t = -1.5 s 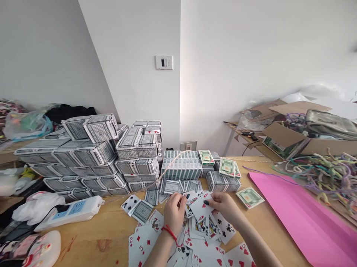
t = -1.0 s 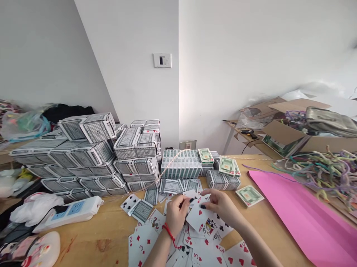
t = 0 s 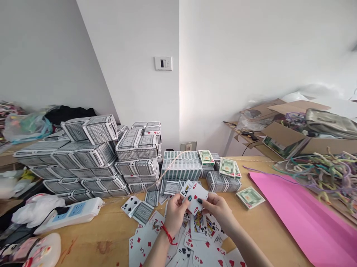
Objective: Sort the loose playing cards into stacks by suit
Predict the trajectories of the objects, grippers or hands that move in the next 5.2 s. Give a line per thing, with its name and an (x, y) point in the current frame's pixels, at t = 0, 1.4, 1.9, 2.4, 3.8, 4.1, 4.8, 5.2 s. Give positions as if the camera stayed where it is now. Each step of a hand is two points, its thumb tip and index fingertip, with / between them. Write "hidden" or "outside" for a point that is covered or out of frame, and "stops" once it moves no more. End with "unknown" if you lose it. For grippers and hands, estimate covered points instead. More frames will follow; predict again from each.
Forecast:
ace of hearts and face card pair: (194, 197) (194, 203) (194, 203) (194, 203) (196, 204) (197, 204) (196, 205) (196, 202)
left hand: (190, 199)/(189, 202) (189, 197)/(191, 201) (189, 199)/(192, 202) (189, 199)/(192, 203) (191, 200)/(195, 197) (192, 200)/(195, 196) (193, 200)/(191, 204) (190, 197)/(193, 204)

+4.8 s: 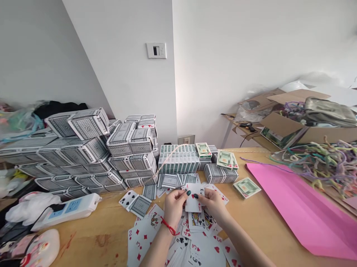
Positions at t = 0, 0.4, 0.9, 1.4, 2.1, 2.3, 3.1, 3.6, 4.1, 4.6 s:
left hand: (190, 193)/(188, 196) (187, 190)/(190, 196) (193, 197)/(195, 192) (194, 198)/(191, 201) (188, 191)/(192, 195) (188, 193)/(191, 199) (189, 193)/(190, 187) (186, 195)/(189, 190) (192, 204)/(198, 197) (184, 194)/(186, 199)
right hand: (197, 194)/(203, 201) (198, 192)/(203, 199) (199, 192)/(209, 200) (198, 193)/(211, 200) (197, 195)/(198, 199) (197, 195)/(203, 202) (196, 193)/(201, 200) (198, 193)/(194, 194) (198, 196)/(196, 197) (200, 196)/(199, 197)

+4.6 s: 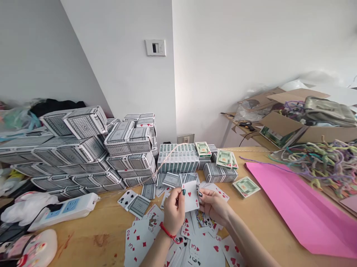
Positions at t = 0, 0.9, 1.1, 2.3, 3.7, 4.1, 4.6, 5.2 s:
ace of hearts and face card pair: (190, 196) (186, 201) (184, 202) (192, 200) (194, 208) (192, 203) (191, 205) (187, 190)
left hand: (183, 194)/(185, 198) (193, 195)/(192, 193) (189, 193)/(188, 192) (185, 192)/(188, 187) (188, 200)/(194, 202) (192, 199)/(191, 194) (188, 191)/(188, 201) (185, 188)/(186, 189)
right hand: (199, 196)/(198, 196) (193, 203)/(196, 206) (190, 204)/(194, 209) (200, 190)/(200, 194) (199, 190)/(198, 200) (195, 192)/(195, 198) (197, 195)/(197, 201) (197, 192)/(196, 196)

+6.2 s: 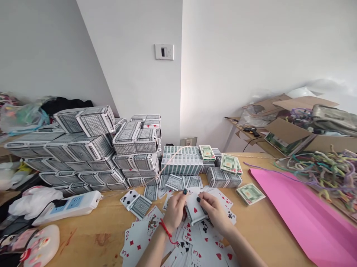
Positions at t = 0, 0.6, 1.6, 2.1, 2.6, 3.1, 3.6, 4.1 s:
ace of hearts and face card pair: (195, 208) (196, 202) (192, 206) (191, 202) (192, 201) (197, 202) (197, 195) (197, 201)
left hand: (186, 193)/(189, 204) (189, 196)/(193, 193) (192, 197)/(189, 207) (186, 194)/(189, 191) (186, 195)/(190, 191) (191, 196)/(193, 193) (185, 196)/(185, 191) (197, 209)/(194, 210)
right hand: (200, 200)/(202, 206) (201, 196)/(200, 197) (198, 198)/(197, 203) (196, 199)/(194, 195) (199, 197)/(192, 194) (202, 195)/(193, 197) (204, 190)/(197, 193) (202, 196)/(202, 204)

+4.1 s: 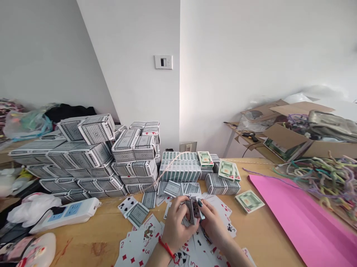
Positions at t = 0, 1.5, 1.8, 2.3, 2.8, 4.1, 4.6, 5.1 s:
ace of hearts and face card pair: (195, 209) (193, 215) (195, 219) (194, 222) (196, 220) (199, 222) (199, 222) (201, 217)
left hand: (195, 217)/(191, 219) (200, 227)/(191, 224) (200, 233)/(195, 228) (202, 234)/(198, 225) (202, 235)/(200, 222) (196, 239)/(192, 237) (202, 238)/(194, 236) (201, 231)/(195, 232)
right hand: (200, 204)/(200, 212) (197, 211)/(190, 211) (198, 217)/(192, 212) (197, 220)/(195, 213) (199, 222)/(198, 212) unknown

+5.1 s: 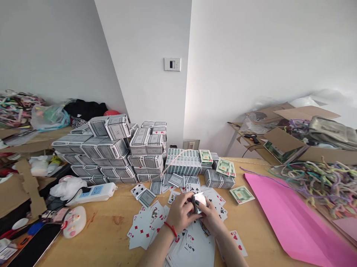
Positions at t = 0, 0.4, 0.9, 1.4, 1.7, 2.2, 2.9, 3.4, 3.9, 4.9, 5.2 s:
ace of hearts and face card pair: (199, 203) (198, 203) (196, 200) (191, 204) (190, 201) (188, 200) (188, 201) (191, 200) (189, 201) (182, 205) (186, 199)
left hand: (198, 213)/(193, 214) (198, 212)/(195, 210) (189, 193)/(197, 198) (190, 218)/(188, 212) (191, 214)/(186, 199) (188, 208)/(187, 190) (184, 209)/(186, 192) (185, 208)/(190, 192) (183, 209)/(189, 194) (177, 196)/(177, 209) (181, 197)/(179, 208)
right hand: (199, 202)/(196, 199) (198, 204)/(196, 203) (197, 202)/(196, 201) (192, 209)/(193, 198) (192, 203)/(189, 189) (193, 196)/(188, 195) (194, 197)/(192, 210) (196, 199)/(190, 199) (190, 202)/(188, 202) (186, 206)/(189, 214) (190, 200)/(189, 207)

